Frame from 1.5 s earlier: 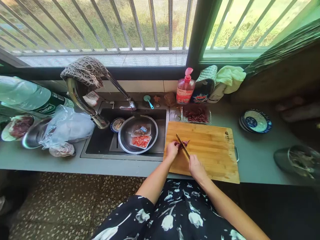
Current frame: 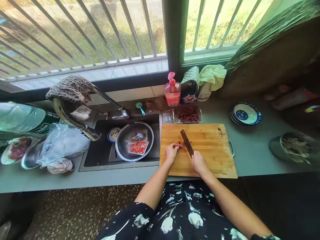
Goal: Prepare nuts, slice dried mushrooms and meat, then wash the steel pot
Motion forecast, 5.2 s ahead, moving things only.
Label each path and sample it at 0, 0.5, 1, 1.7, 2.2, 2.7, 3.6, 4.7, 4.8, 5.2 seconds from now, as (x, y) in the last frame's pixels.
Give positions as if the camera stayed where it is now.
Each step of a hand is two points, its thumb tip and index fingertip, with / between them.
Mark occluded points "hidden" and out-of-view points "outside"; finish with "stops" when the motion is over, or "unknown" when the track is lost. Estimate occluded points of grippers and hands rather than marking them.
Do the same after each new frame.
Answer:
dark steel cleaver: (187, 143) (187, 146) (190, 147) (195, 145) (200, 144) (205, 142) (210, 141) (192, 143) stops
small piece of dark red meat: (179, 145) (179, 144) (182, 144) (156, 148) (46, 155) hidden hidden hidden hidden hidden
left hand: (179, 146)/(178, 146) (176, 143)/(178, 141) (181, 144)/(180, 145) (158, 144)/(158, 143) (38, 151)/(41, 149) (68, 143)/(79, 146) (184, 114)/(183, 113) (187, 147)/(188, 145) stops
right hand: (192, 155)/(192, 156) (193, 159)/(192, 160) (197, 161)/(195, 162) (202, 159)/(201, 159) unknown

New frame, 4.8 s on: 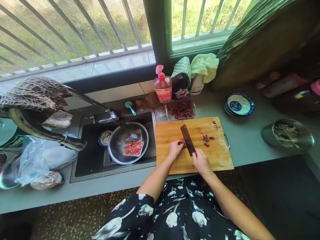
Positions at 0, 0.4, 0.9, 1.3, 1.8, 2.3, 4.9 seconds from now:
dark steel cleaver: (188, 140) (187, 140) (185, 142) (185, 141) (191, 144) (199, 144) (193, 142)
right hand: (195, 153)/(193, 152) (192, 153)/(191, 152) (192, 158)/(191, 158) (191, 156)/(190, 156) (197, 156)/(197, 158) (204, 157)/(203, 159) (198, 157)/(198, 156)

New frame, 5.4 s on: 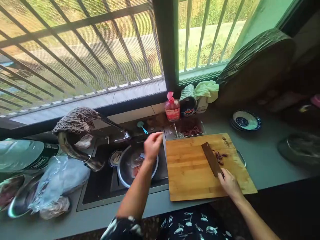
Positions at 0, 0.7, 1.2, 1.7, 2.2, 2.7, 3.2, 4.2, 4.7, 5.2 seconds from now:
dark steel cleaver: (211, 159) (218, 161) (201, 161) (200, 162) (200, 159) (198, 162) (195, 162) (200, 160) (205, 157) (213, 157)
left hand: (159, 138)/(160, 135) (193, 125)/(192, 126) (195, 160)/(194, 160) (195, 164)/(193, 166) (195, 163)/(194, 166) (192, 164)/(192, 163) (194, 167)/(195, 165) (191, 164)/(192, 164) (183, 141)/(184, 140) (192, 124)/(193, 122)
right hand: (220, 173)/(218, 171) (228, 174)/(224, 172) (213, 174)/(210, 173) (210, 174)/(208, 173) (208, 174)/(206, 171) (207, 178)/(205, 176) (204, 178)/(202, 176) (205, 174)/(205, 174) (211, 173)/(211, 173) (221, 172)/(218, 168)

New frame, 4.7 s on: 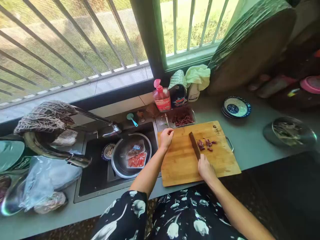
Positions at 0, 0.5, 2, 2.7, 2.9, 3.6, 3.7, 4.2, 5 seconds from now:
dark steel cleaver: (195, 146) (203, 146) (190, 150) (189, 149) (191, 154) (186, 148) (188, 149) (202, 147) (207, 149)
left hand: (173, 132)/(174, 131) (182, 114)/(184, 112) (185, 153)/(186, 151) (186, 153)/(186, 152) (186, 153)/(186, 152) (185, 153)/(185, 153) (184, 153)/(185, 153) (188, 151)/(189, 149) (188, 152)/(188, 150)
right hand: (200, 161)/(200, 160) (209, 159)/(207, 155) (197, 163)/(195, 158) (196, 163)/(194, 158) (198, 167)/(196, 164) (193, 164)/(192, 163) (195, 161)/(194, 160) (208, 161)/(206, 157) (213, 163)/(211, 157)

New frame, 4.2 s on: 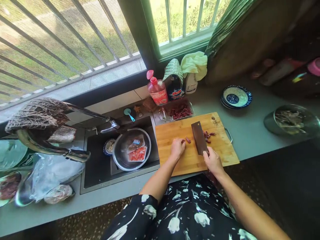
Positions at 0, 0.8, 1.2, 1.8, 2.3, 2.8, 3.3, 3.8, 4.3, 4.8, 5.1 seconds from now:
dark steel cleaver: (199, 139) (204, 141) (207, 139) (206, 137) (215, 136) (217, 136) (202, 133) (187, 140) (188, 140) (192, 141) (191, 140)
left hand: (185, 143)/(187, 142) (186, 144)/(186, 143) (191, 140)/(191, 139) (189, 144)/(189, 137) (182, 120)/(183, 119) (185, 109)/(185, 107) (184, 137)/(184, 137) (178, 142)/(180, 140) (180, 144)/(182, 144) (187, 147)/(188, 147) (188, 146)/(188, 146)
right hand: (205, 152)/(204, 149) (210, 154)/(208, 148) (213, 153)/(211, 148) (213, 152)/(211, 148) (221, 151)/(220, 147) (223, 150)/(222, 147) (210, 149)/(208, 145) (196, 153)/(193, 150) stops

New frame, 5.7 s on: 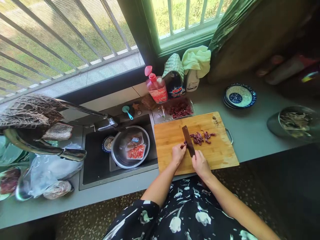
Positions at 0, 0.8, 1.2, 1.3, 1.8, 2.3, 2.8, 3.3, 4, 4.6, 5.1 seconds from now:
dark steel cleaver: (189, 141) (189, 144) (189, 140) (190, 141) (188, 142) (188, 140) (187, 141) (195, 141) (197, 143) stops
left hand: (186, 147)/(187, 146) (184, 144)/(185, 143) (184, 144)/(185, 144) (183, 144)/(185, 144) (184, 145)/(185, 143) (183, 145)/(184, 144) (182, 146)/(183, 143) (184, 148)/(184, 147) (182, 149)/(184, 148) (181, 148)/(183, 148) (182, 146)/(181, 150)
right hand: (195, 156)/(193, 154) (196, 158)/(194, 157) (196, 153)/(194, 152) (197, 153)/(195, 153) (195, 156)/(194, 156) (194, 154)/(193, 153) (192, 154)/(192, 153) (200, 155)/(199, 154) (203, 157)/(201, 155) stops

